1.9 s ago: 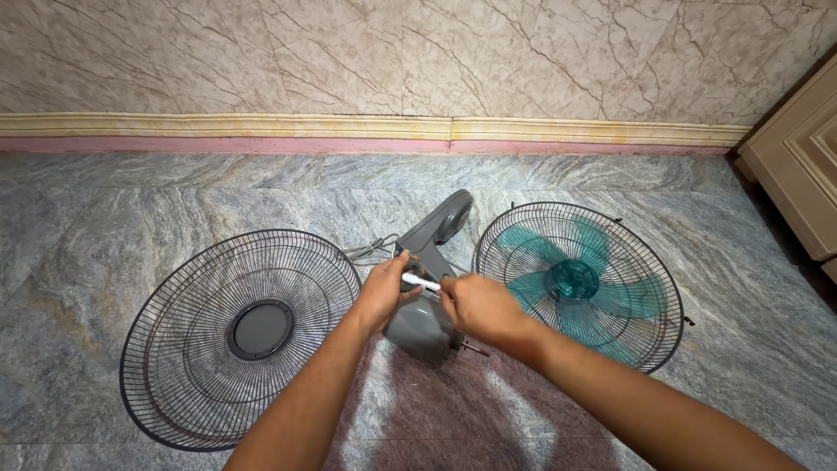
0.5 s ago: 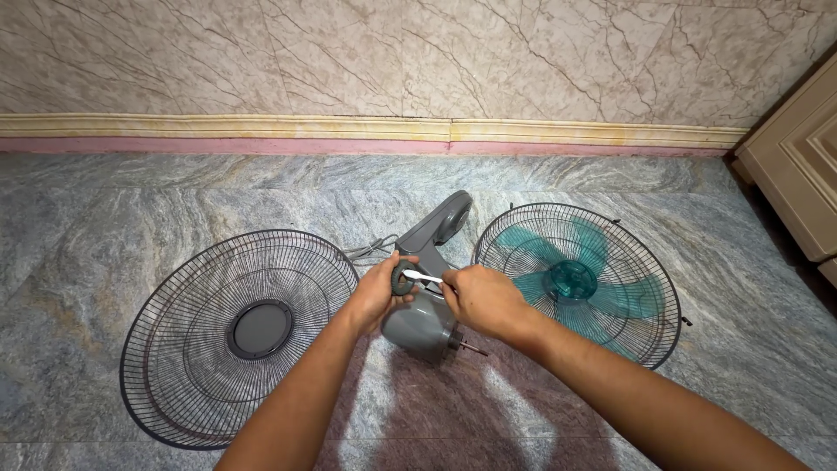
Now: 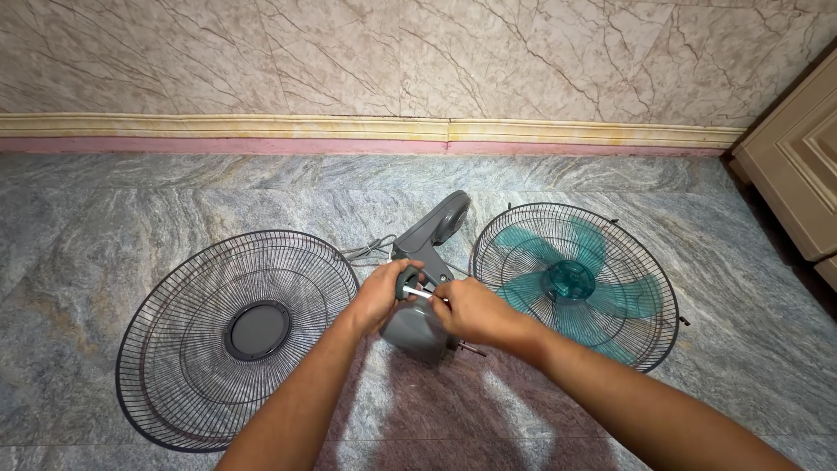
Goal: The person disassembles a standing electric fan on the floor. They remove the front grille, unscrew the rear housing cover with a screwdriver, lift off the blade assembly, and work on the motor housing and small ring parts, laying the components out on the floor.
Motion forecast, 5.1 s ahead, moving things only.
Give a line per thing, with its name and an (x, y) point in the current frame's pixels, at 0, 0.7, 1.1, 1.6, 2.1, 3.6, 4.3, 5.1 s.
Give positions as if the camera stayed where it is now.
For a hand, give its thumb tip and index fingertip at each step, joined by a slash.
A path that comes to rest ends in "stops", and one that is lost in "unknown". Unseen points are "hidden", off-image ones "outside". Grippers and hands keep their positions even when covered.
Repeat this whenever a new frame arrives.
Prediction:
red and white toothbrush: (435, 298) (437, 273) (426, 274) (426, 282) (427, 275) (430, 311) (428, 320) (414, 285)
grey plastic ring nut: (407, 283) (395, 262) (395, 263) (392, 261) (395, 263) (388, 258) (398, 260) (395, 263)
left hand: (402, 260)/(422, 266) (380, 240)/(398, 254) (378, 238)/(398, 250) (377, 235)/(392, 244) (383, 243)/(403, 245) (356, 235)/(388, 241) (365, 240)/(394, 244) (366, 233)/(408, 257)
right hand: (432, 299)/(437, 305) (437, 278)/(440, 283) (423, 279)/(431, 284) (424, 286)/(430, 294) (424, 281)/(428, 290) (425, 294)/(419, 304) (423, 296)/(417, 306) (413, 290)/(412, 292)

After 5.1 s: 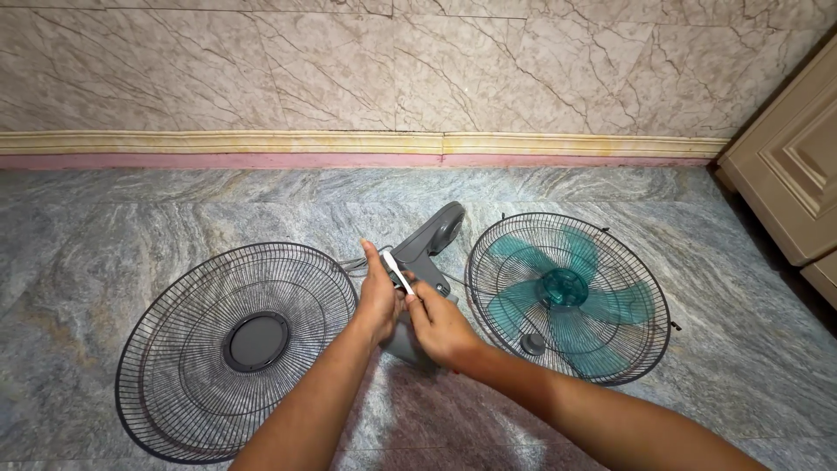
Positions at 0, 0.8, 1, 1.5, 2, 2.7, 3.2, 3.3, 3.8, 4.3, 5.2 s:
red and white toothbrush: (411, 293) (418, 293) (423, 295) (436, 279) (434, 283) (424, 301) (428, 291) (431, 285) (421, 304) (405, 311) (391, 279)
grey plastic ring nut: (392, 272) (395, 281) (391, 271) (396, 269) (401, 272) (401, 272) (408, 279) (408, 280) (391, 278) (367, 282) (342, 281)
left hand: (364, 243)/(405, 266) (363, 250)/(401, 267) (364, 248)/(391, 259) (377, 243)/(407, 259) (381, 244)/(413, 256) (384, 254)/(413, 259) (389, 264)/(419, 265) (389, 264)/(419, 265) (373, 264)/(404, 265) (353, 264)/(384, 264) (327, 267)/(359, 268)
right hand: (410, 298)/(409, 300) (418, 303)/(424, 305) (422, 299)/(430, 305) (435, 285)/(442, 288) (431, 287)/(438, 289) (424, 309)/(431, 312) (426, 294)/(432, 295) (431, 289)/(437, 293) (420, 310)/(428, 311) (405, 317)/(413, 317) (390, 284)/(399, 287)

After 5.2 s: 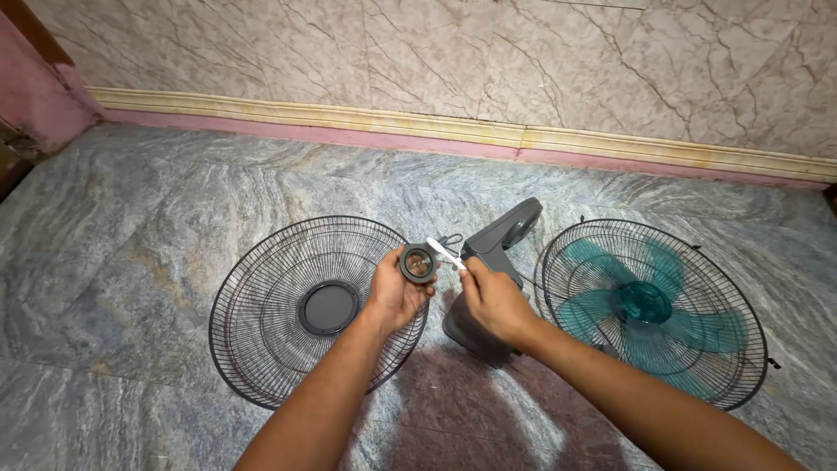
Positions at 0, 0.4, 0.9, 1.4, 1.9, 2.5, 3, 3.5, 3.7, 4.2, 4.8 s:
red and white toothbrush: (463, 268) (455, 289) (460, 275) (415, 315) (405, 328) (514, 272) (613, 331) (594, 347) (619, 325) (594, 285) (555, 278)
grey plastic ring nut: (418, 263) (416, 253) (393, 265) (371, 335) (373, 343) (359, 331) stops
grey blade cap knob: (603, 354) (603, 354) (603, 354) (603, 354) (603, 354) (603, 354) (603, 354) (614, 353) (629, 325) (626, 265) (545, 247)
left hand: (398, 248)/(429, 253) (401, 235)/(419, 249) (388, 252)/(399, 263) (386, 355)/(373, 315) (384, 368)/(374, 326) (465, 313)/(457, 287) (528, 332)/(522, 316) (562, 344)/(553, 333) (589, 346)/(569, 303) (582, 271)/(568, 256) (493, 227)/(522, 249)
right hand: (462, 274)/(470, 278) (453, 295)/(458, 296) (451, 278)/(459, 284) (402, 317)/(410, 332) (392, 327)/(396, 341) (499, 271)/(500, 286) (595, 343)/(601, 343) (584, 364)/(595, 357) (602, 324)/(601, 338) (604, 271)/(583, 302) (557, 279)/(557, 288)

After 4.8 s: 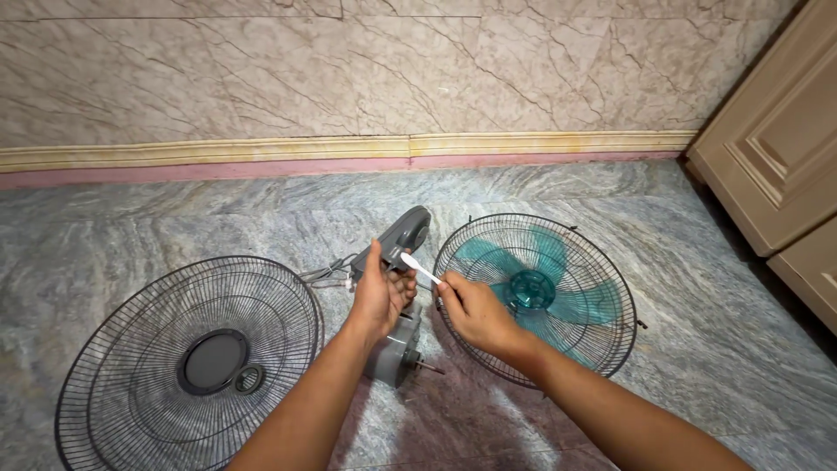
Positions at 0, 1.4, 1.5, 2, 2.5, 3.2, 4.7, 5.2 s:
red and white toothbrush: (439, 283) (420, 279) (415, 280) (409, 283) (412, 289) (408, 303) (412, 305) (412, 299)
grey blade cap knob: (396, 260) (363, 277) (368, 285) (363, 286) (358, 282) (366, 284) (369, 286) (374, 288)
left hand: (377, 242)/(410, 258) (361, 252)/(388, 268) (367, 260)/(393, 280) (362, 264)/(385, 280) (358, 261)/(380, 274) (361, 265)/(378, 269) (361, 271)/(381, 278) (369, 269)/(386, 275)
right hand: (440, 284)/(444, 291) (419, 283)/(426, 285) (415, 284)/(420, 287) (409, 289)/(413, 291) (410, 294)/(415, 300) (407, 309)/(414, 312) (414, 311)/(422, 313) (411, 305)/(421, 309)

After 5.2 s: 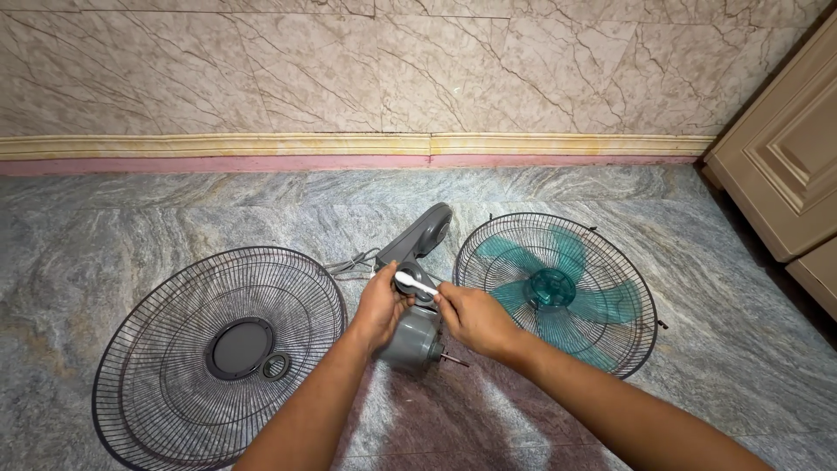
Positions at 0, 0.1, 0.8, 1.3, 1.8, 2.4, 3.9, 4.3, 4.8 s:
red and white toothbrush: (437, 293) (438, 298) (445, 284) (441, 288) (443, 285) (453, 285) (446, 287) (451, 284) (451, 293)
left hand: (391, 264)/(407, 270) (384, 261)/(400, 268) (396, 260)/(411, 274) (396, 270)/(410, 291) (396, 270)/(408, 295) (400, 269)/(407, 295) (405, 270)/(410, 303) (402, 267)/(420, 292) (396, 267)/(415, 291)
right hand: (436, 299)/(444, 304) (438, 303)/(446, 308) (444, 289)/(448, 294) (443, 293)/(447, 292) (445, 291)/(445, 287) (451, 290)/(445, 285) (447, 294)/(440, 286) (451, 290)/(449, 284) (450, 297)/(448, 294)

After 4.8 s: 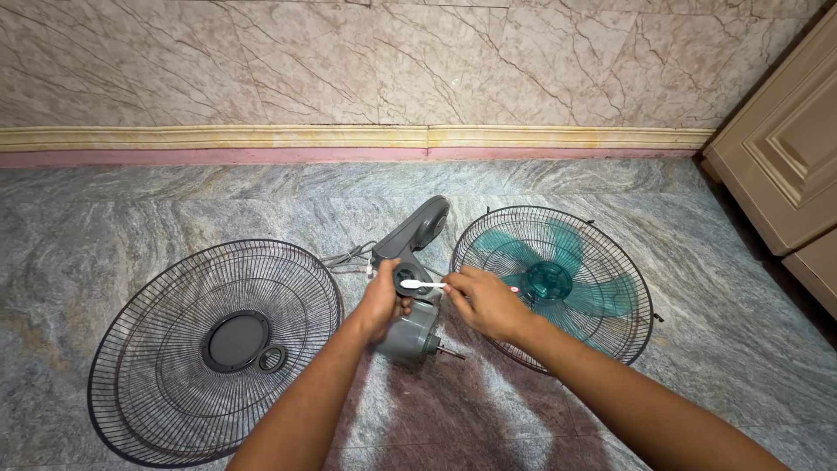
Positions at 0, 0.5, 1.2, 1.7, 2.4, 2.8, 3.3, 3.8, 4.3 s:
red and white toothbrush: (447, 287) (453, 285) (451, 277) (455, 269) (454, 277) (449, 286) (440, 288) (440, 284) (453, 278)
grey blade cap knob: (405, 280) (412, 274) (412, 265) (424, 271) (414, 256) (412, 259) (412, 275) (413, 274) (410, 281)
left hand: (393, 260)/(412, 284) (399, 258)/(417, 274) (399, 253)/(414, 268) (410, 262)/(422, 263) (398, 248)/(412, 258) (398, 245)/(408, 259) (400, 244)/(419, 266) (404, 253)/(414, 255) (406, 255)/(427, 263)
right hand: (446, 290)/(445, 287) (454, 288)/(458, 291) (450, 284)/(455, 292) (459, 273)/(455, 283) (457, 280)/(448, 296) (449, 291)/(455, 298) (441, 293)/(446, 300) (441, 290)/(446, 293) (452, 283)/(460, 289)

